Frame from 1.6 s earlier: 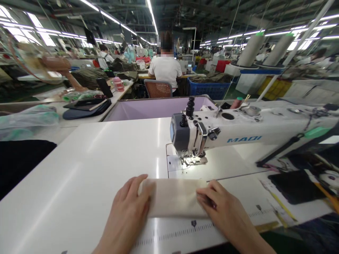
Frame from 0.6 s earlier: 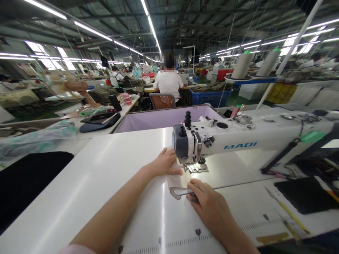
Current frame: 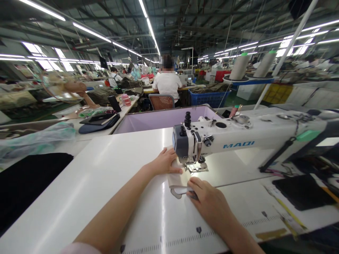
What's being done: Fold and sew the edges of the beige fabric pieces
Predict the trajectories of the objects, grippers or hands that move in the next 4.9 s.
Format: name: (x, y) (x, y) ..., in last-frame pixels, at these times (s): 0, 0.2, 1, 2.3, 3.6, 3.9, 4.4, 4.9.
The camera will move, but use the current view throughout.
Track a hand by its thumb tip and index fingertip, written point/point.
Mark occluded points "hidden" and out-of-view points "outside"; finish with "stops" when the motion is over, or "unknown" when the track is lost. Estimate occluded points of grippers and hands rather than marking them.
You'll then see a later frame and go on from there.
beige fabric piece: (177, 173) (177, 170) (175, 158) (163, 178) (168, 203) (166, 194) (162, 188) (162, 184)
small metal thread snips: (186, 190) (187, 190) (190, 185) (193, 190) (207, 193) (196, 209) (194, 204) (195, 197)
left hand: (182, 173)/(183, 158) (182, 170)/(181, 159) (183, 177)/(187, 176) (187, 193)/(188, 187) (163, 185)/(168, 184) (153, 189)/(155, 192) (186, 190)/(191, 180) (187, 184)/(190, 175)
right hand: (191, 194)/(189, 189) (192, 192)/(188, 188) (192, 185)/(186, 181) (193, 190)/(189, 185) (204, 191)/(199, 183) (193, 208)/(190, 200) (195, 202)/(189, 198) (194, 196)/(189, 191)

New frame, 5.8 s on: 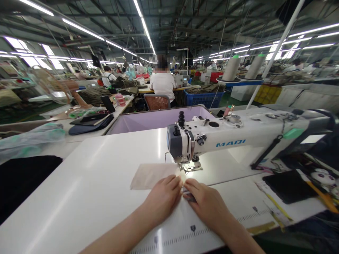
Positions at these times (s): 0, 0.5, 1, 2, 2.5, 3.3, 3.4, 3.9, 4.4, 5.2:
beige fabric piece: (157, 176) (157, 165) (183, 215) (177, 195) (172, 210) (178, 221) (179, 222) (179, 224) (180, 222) (182, 212)
small metal thread snips: (188, 197) (188, 189) (189, 198) (187, 193) (194, 197) (190, 205) (191, 206) (192, 207) (192, 206) (191, 199)
left hand: (181, 193)/(185, 187) (178, 176)/(181, 173) (182, 196)/(185, 192) (180, 188)/(181, 174) (177, 204)/(179, 183) (189, 211)/(187, 186) (190, 215)/(186, 188) (189, 212)/(188, 191) (188, 212)/(186, 186) (187, 202)/(186, 178)
right hand: (188, 195)/(184, 190) (186, 188)/(182, 184) (189, 197)/(182, 189) (188, 193)/(180, 186) (195, 195)/(188, 187) (193, 203)/(182, 190) (193, 205)/(183, 194) (198, 210)/(184, 193) (195, 206)/(184, 194) (193, 197)/(184, 191)

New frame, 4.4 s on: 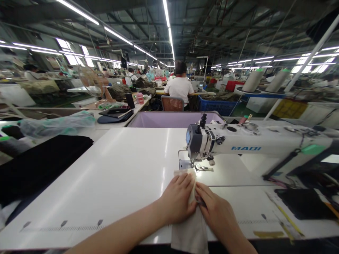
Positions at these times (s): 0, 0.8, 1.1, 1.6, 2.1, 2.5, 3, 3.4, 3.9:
beige fabric piece: (188, 210) (191, 202) (191, 202) (191, 202) (189, 198) (188, 185) (188, 183) (188, 183) (182, 190)
small metal thread snips: (200, 200) (200, 193) (200, 194) (199, 192) (199, 195) (197, 184) (197, 183) (197, 183) (206, 187)
left hand: (196, 202)/(197, 181) (196, 194)/(197, 174) (197, 194)/(198, 174) (196, 194)/(197, 174) (194, 206)/(199, 184) (194, 194)/(197, 178) (193, 192)/(197, 174) (194, 191)/(196, 173) (187, 214)/(192, 186)
right hand: (203, 200)/(194, 188) (202, 192)/(194, 185) (203, 194)/(195, 186) (204, 195)/(194, 185) (205, 197)/(195, 187) (201, 185)/(194, 180) (201, 183)/(193, 178) (201, 184)/(193, 177) (207, 188)/(201, 182)

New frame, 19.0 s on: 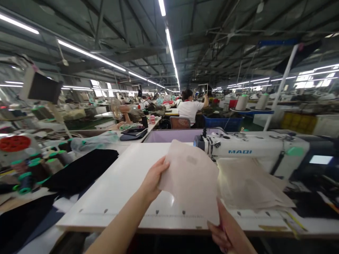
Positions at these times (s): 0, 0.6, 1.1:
beige fabric piece: (191, 181) (184, 208) (190, 189)
small metal thread snips: hidden (214, 244) (217, 193)
left hand: (173, 163)/(175, 156) (156, 251)/(177, 210) (174, 182)/(173, 190)
right hand: (212, 197)/(202, 212) (218, 246)/(198, 219) (209, 190)/(208, 192)

